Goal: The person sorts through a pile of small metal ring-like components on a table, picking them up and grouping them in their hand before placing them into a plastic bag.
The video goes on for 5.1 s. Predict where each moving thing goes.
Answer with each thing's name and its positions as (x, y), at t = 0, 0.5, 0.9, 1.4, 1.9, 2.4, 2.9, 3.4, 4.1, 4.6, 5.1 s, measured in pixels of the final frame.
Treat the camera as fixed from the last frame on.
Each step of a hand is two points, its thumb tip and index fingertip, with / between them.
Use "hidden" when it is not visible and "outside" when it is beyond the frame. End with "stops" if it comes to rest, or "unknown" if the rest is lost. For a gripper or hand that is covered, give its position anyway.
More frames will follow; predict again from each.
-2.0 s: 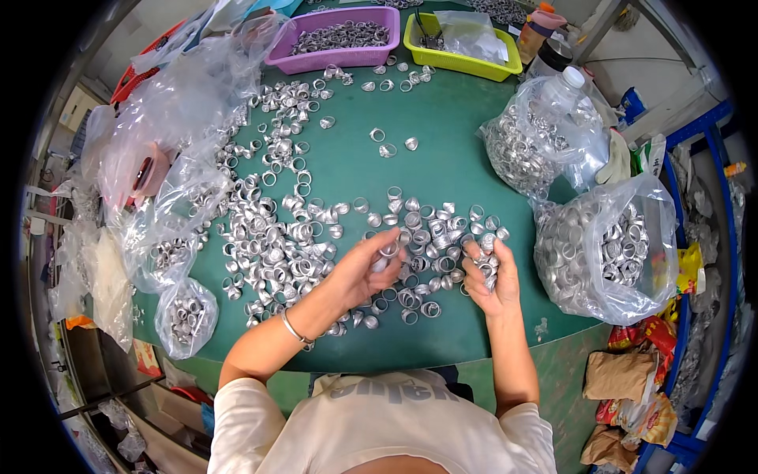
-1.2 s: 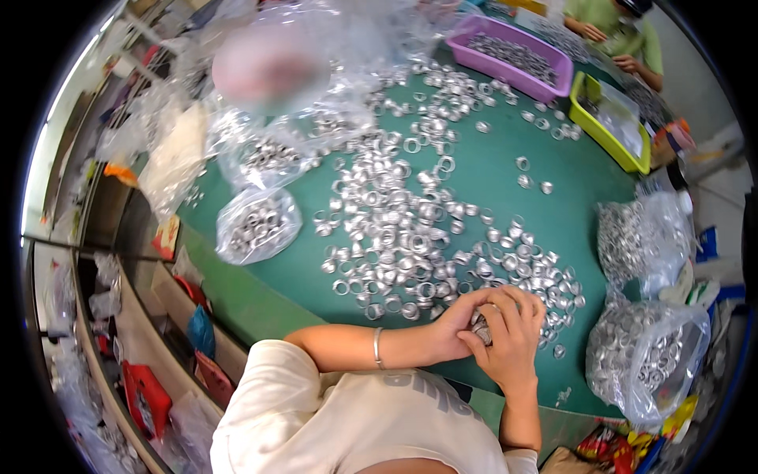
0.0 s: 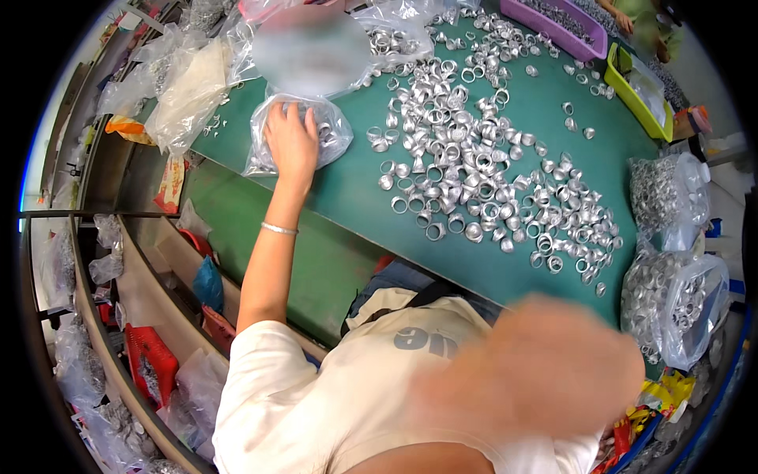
handful of silver rings: hidden hidden hidden hidden hidden (530, 156) hidden hidden hidden (514, 209) (514, 209)
left hand: (307, 113)/(295, 105) (453, 174)/(448, 159) (431, 146)/(436, 133) (467, 137)/(468, 124) (463, 167)/(464, 152) (467, 166)/(478, 154) (457, 167)/(461, 153) (457, 187)/(448, 180) (445, 186)/(452, 179) (458, 188)/(457, 181) (451, 184)/(455, 172)
right hand: (473, 376)/(441, 355) (467, 142)/(486, 138) (467, 149)/(482, 145) (495, 130)/(497, 119) (483, 133)/(486, 129) (545, 159)/(538, 157) (524, 162)/(538, 172) (496, 183)/(499, 178) (494, 205)/(497, 198) (524, 199)/(520, 206) (473, 206)/(484, 210)

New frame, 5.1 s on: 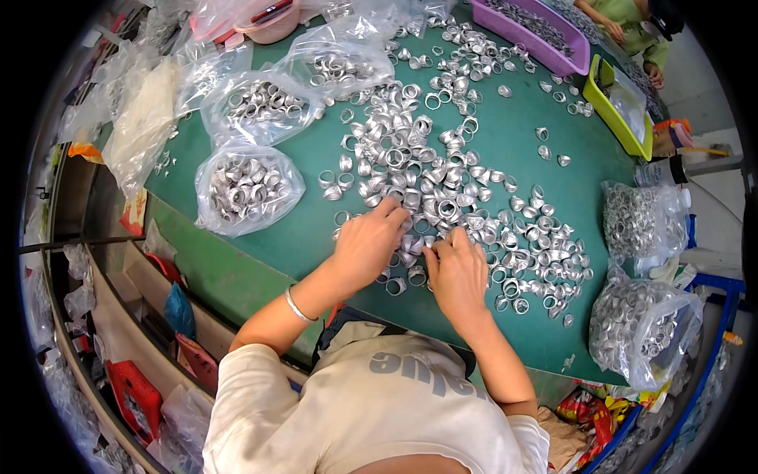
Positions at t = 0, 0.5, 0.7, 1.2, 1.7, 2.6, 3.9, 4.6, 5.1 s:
handful of silver rings: (469, 258) (469, 258) (469, 259) hidden hidden (507, 291) (531, 291) (528, 286) (525, 283)
left hand: (401, 232)/(405, 219) (405, 262)/(412, 241) (395, 257)/(402, 237) (383, 260)/(382, 245) (374, 272)/(379, 254) (444, 297)/(452, 278) (500, 264)/(506, 251) (475, 260)/(478, 251) (506, 281)/(520, 259)
right hand: (426, 252)/(438, 255) (449, 267)/(448, 260) (467, 258)/(471, 258) (433, 292)/(433, 282) (497, 267)/(507, 263) (519, 278)/(511, 296) (525, 289)/(516, 287) (522, 261)/(529, 260) (524, 276)/(518, 279)

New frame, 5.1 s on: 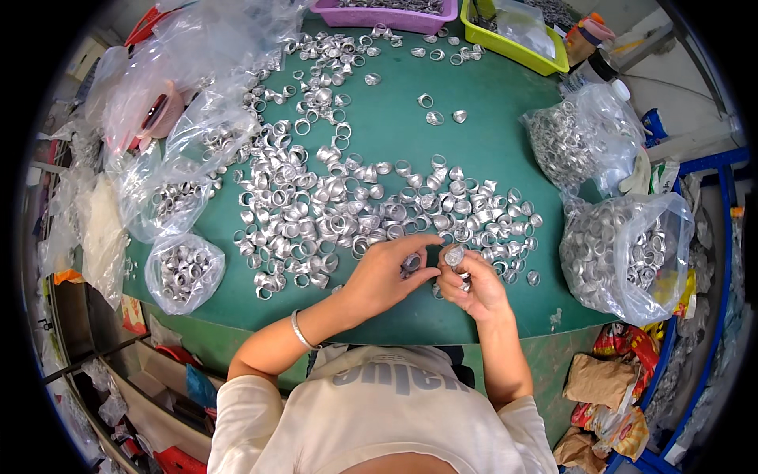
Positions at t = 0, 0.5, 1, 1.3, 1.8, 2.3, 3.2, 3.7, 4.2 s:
handful of silver rings: (456, 262) hidden hidden hidden hidden (421, 211) hidden hidden hidden
handful of silver rings: (410, 264) hidden hidden hidden hidden (342, 197) hidden hidden hidden
left hand: (429, 270)/(436, 241) (380, 252)/(387, 236) (346, 240)/(346, 218) (336, 257)/(332, 234) (362, 173)/(359, 168) (365, 197)/(368, 201) (285, 225)/(297, 191) (285, 214)/(292, 202) (323, 159)/(320, 149)
right hand: (453, 256)/(445, 261) (444, 239)/(430, 209) (422, 224)/(404, 202) (408, 254)/(381, 241) (394, 161)/(395, 157) (413, 211)/(399, 213) (377, 221)/(345, 205) (361, 162)/(362, 149) (349, 152)/(350, 142)

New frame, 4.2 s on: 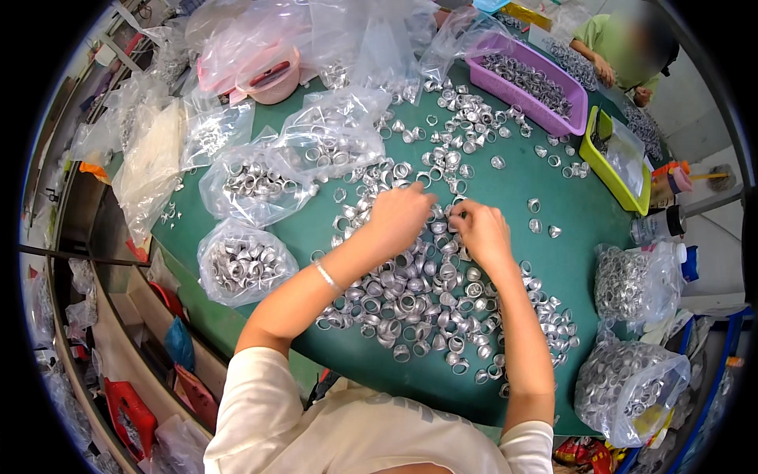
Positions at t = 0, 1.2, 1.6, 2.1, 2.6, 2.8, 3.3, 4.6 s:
handful of silver rings: hidden hidden (350, 340) (381, 355) (376, 349) (387, 357) (386, 365) (384, 359)
left hand: (427, 217)/(427, 207) (362, 247)/(373, 234) (366, 306)/(381, 312) (385, 320)/(419, 331) (371, 314)/(406, 321) (377, 325)/(407, 331) (381, 334)/(413, 343) (375, 341)/(404, 332)
right hand: (453, 222)/(456, 213) (470, 287)/(466, 275) (435, 316)/(429, 319) (430, 344)/(423, 341) (424, 356)/(422, 347) (396, 367)/(397, 350) (434, 351)/(421, 350) (408, 368)/(405, 353)

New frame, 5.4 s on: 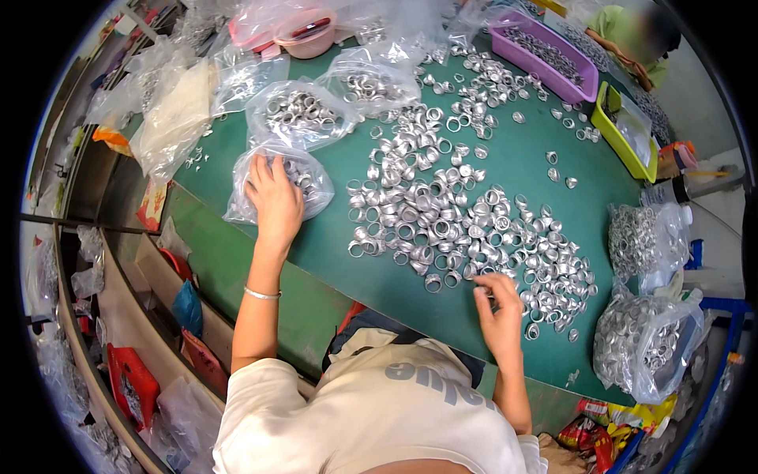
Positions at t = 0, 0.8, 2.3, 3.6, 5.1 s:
silver ring: hidden hidden (492, 275) (482, 283) (511, 278)
small bunch of silver rings: hidden hidden (451, 259) (456, 272) (375, 252)
left hand: (289, 185)/(277, 158) (441, 219)/(457, 212) (444, 275)/(460, 251) (446, 282)/(461, 258) (371, 234)/(387, 225)
right hand: (477, 292)/(479, 281) (478, 230)/(477, 218) (496, 280)/(493, 277) (482, 279)/(473, 286) (514, 280)/(522, 275)

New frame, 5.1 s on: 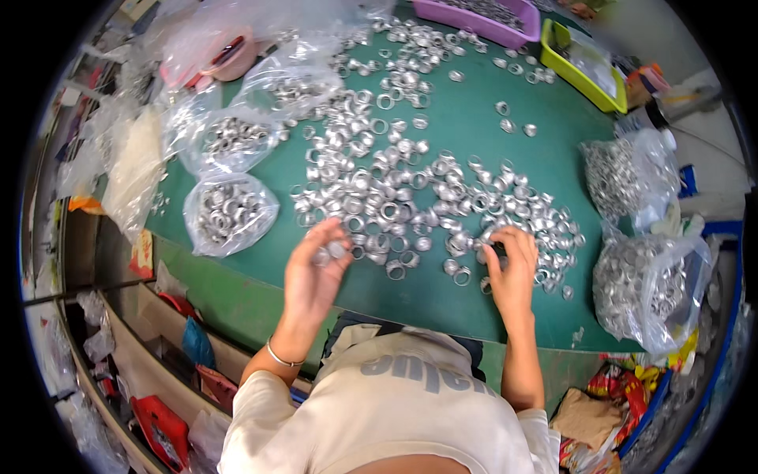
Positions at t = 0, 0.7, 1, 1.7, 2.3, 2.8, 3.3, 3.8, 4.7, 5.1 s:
silver ring: (483, 248) (455, 275) (426, 289) hidden hidden hidden hidden hidden hidden hidden
small bunch of silver rings: (329, 252) (383, 282) (407, 295) (345, 282) (360, 284) (358, 275) (369, 274) (368, 272) (366, 269) (363, 263)
left hand: (321, 235)/(336, 223) (374, 263)/(382, 249) (435, 298)/(439, 267) (367, 269)/(362, 269) (362, 270)/(373, 262) (378, 266)/(377, 261) (384, 264)/(382, 257) (379, 274)/(382, 262) (381, 264)/(383, 248) (380, 260)/(385, 239)
right hand: (487, 249)/(495, 243) (467, 274)/(453, 269) (437, 285)/(429, 282) (437, 266)/(436, 250) (416, 249)/(414, 227) (434, 251)/(437, 234) (415, 230)/(415, 201) (437, 257)/(432, 237) (406, 220)/(400, 199) (402, 229)/(405, 206)

